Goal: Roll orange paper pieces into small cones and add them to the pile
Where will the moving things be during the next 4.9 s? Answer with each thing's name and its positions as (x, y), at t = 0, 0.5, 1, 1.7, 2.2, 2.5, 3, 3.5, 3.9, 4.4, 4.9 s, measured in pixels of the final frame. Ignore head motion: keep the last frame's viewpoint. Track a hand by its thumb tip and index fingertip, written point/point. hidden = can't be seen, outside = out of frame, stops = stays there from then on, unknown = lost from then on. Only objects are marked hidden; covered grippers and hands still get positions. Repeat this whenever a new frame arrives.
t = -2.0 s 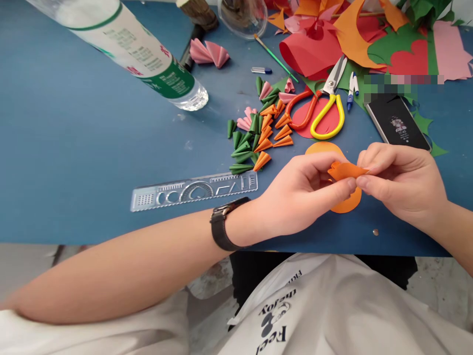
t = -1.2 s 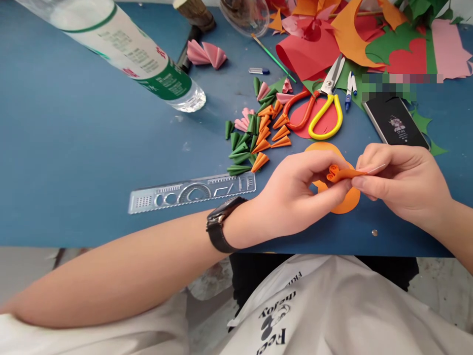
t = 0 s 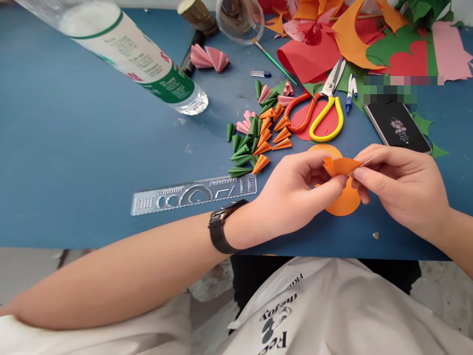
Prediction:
orange paper piece rolled into cones: (340, 166) (340, 168) (343, 173) (338, 172) (345, 168) (345, 168) (345, 171) (345, 174) (344, 176) stops
thin metal needle: (368, 161) hidden hidden hidden (373, 156) (370, 152) (364, 145) (342, 150) (342, 153) (342, 157) (345, 161)
left hand: (351, 183)/(349, 181) (364, 190)/(352, 187) (362, 187)/(347, 193) (340, 179)/(337, 197) (350, 188)/(351, 183) (356, 192)/(356, 184) (368, 204)/(351, 189) (347, 172)/(344, 175) (346, 175)/(342, 177) (345, 173)/(344, 178) (349, 176)/(347, 178)
right hand: (346, 177)/(356, 175) (345, 175)/(353, 177) (349, 177)/(361, 184) (350, 178)/(346, 187) (357, 169)/(353, 181) (353, 167)/(358, 179) (353, 169)/(358, 180) (353, 170)/(336, 172) (349, 170)/(341, 161) (346, 172)/(359, 163) (337, 184)/(366, 170)

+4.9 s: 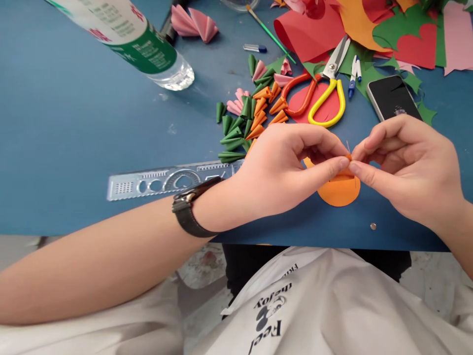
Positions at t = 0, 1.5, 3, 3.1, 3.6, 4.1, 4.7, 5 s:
thin metal needle: (348, 147) hidden hidden (332, 156) (331, 163) (331, 163) (331, 158) (345, 151)
left hand: (351, 164)/(348, 166) (348, 158)/(343, 165) (344, 163)/(329, 163) (348, 170)/(334, 161) (341, 177)/(346, 152) (336, 176)/(354, 148) (341, 167)/(354, 155) (349, 176)/(352, 138)
right hand: (338, 171)/(370, 157) (346, 172)/(364, 167) (346, 162)/(360, 158) (345, 161)/(361, 158) (341, 173)/(358, 165) (329, 183)/(355, 165) (344, 175)/(343, 166) (346, 171)/(342, 152)

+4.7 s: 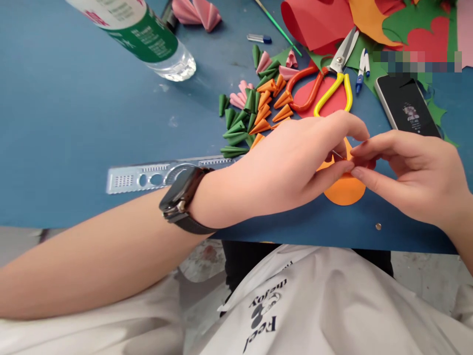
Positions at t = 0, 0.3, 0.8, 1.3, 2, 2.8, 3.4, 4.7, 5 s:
orange paper piece rolled into cones: (350, 164) (349, 158) (361, 145) (364, 145) (364, 149) (369, 150) (370, 154) (367, 156) (370, 159)
thin metal needle: (338, 155) (354, 149) (385, 136) (391, 139) (394, 146) hidden hidden hidden hidden
left hand: (349, 165)/(364, 152) (357, 174)/(362, 135) (351, 163)/(346, 166) (349, 163)/(350, 165) (350, 166)/(349, 166) (363, 171)/(355, 172) (361, 171)/(360, 172) (361, 170)/(362, 176) (361, 173)/(361, 177)
right hand: (351, 173)/(351, 164) (354, 169)/(352, 149) (356, 154)/(367, 147) (352, 160)/(370, 149) (365, 158)/(391, 143) (362, 168)/(381, 153) (366, 168)/(381, 167) (366, 168)/(368, 180) (373, 166)/(390, 129)

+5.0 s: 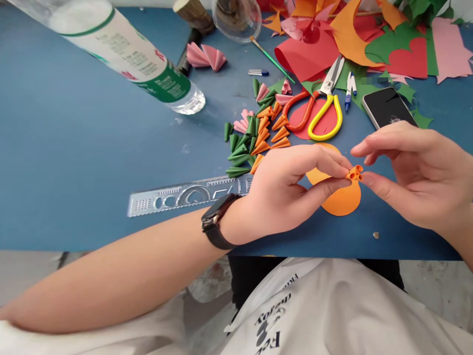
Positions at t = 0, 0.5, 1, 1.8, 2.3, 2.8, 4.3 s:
orange paper piece rolled into cones: (355, 174) (356, 181) (354, 180) (339, 193) (303, 126) (284, 138) (274, 142)
thin metal needle: hidden hidden hidden hidden (349, 142) (353, 153) (353, 153)
orange paper circle: (341, 195) (341, 195) (341, 195) (341, 195) (341, 195) (341, 195) (336, 182)
left hand: (349, 186)/(348, 190) (350, 188)/(361, 189) (349, 189)/(343, 199) (345, 192)/(356, 195) (309, 137)/(301, 133) (288, 143)/(290, 127) (329, 175)/(331, 174)
right hand: (361, 179)/(361, 152) (361, 185)/(357, 195) (359, 189)/(362, 186) (363, 159)/(352, 164) (367, 157)/(360, 157) (353, 168)/(353, 158) (362, 194)/(356, 203)

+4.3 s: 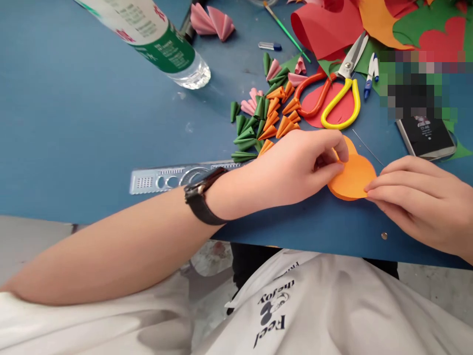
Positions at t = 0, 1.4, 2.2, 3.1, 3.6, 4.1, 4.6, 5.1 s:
left hand: (341, 168)/(344, 168) (332, 175)/(331, 193) (332, 177)/(330, 195) (344, 175)/(332, 191) (326, 179)/(340, 181) (322, 177)/(338, 173) (339, 190)/(348, 199) (343, 194)/(327, 202)
right hand: (375, 192)/(368, 202) (367, 202)/(351, 187) (366, 201)/(352, 186) (370, 206)/(363, 201) (369, 205)/(365, 203) (359, 195)/(358, 170) (364, 197)/(363, 204) (363, 200)/(359, 204)

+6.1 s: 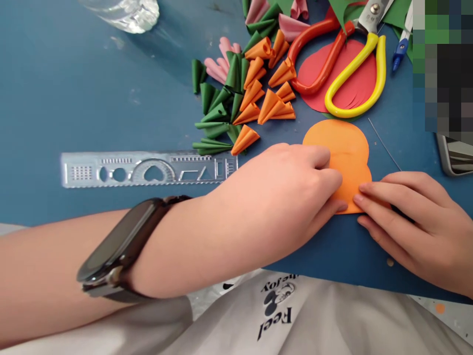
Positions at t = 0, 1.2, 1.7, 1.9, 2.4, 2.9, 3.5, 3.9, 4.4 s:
orange paper circle: (350, 191) (348, 187) (348, 189) (349, 188) (348, 188) (349, 188) (351, 189) (360, 192) (386, 195)
left hand: (334, 195)/(309, 208) (337, 197)/(311, 210) (336, 194)/(311, 210) (337, 192)/(314, 208) (334, 191)/(314, 207) (336, 190)/(316, 205) (336, 188)/(314, 205) (353, 191)/(354, 185) (364, 194)/(366, 205)
right hand: (365, 216)/(356, 204) (364, 215)/(356, 194) (366, 214)/(357, 194) (364, 217)/(356, 194) (363, 217)/(356, 193) (361, 216)/(356, 191) (374, 209)/(357, 198) (384, 195)/(367, 186) (381, 200)/(381, 184)

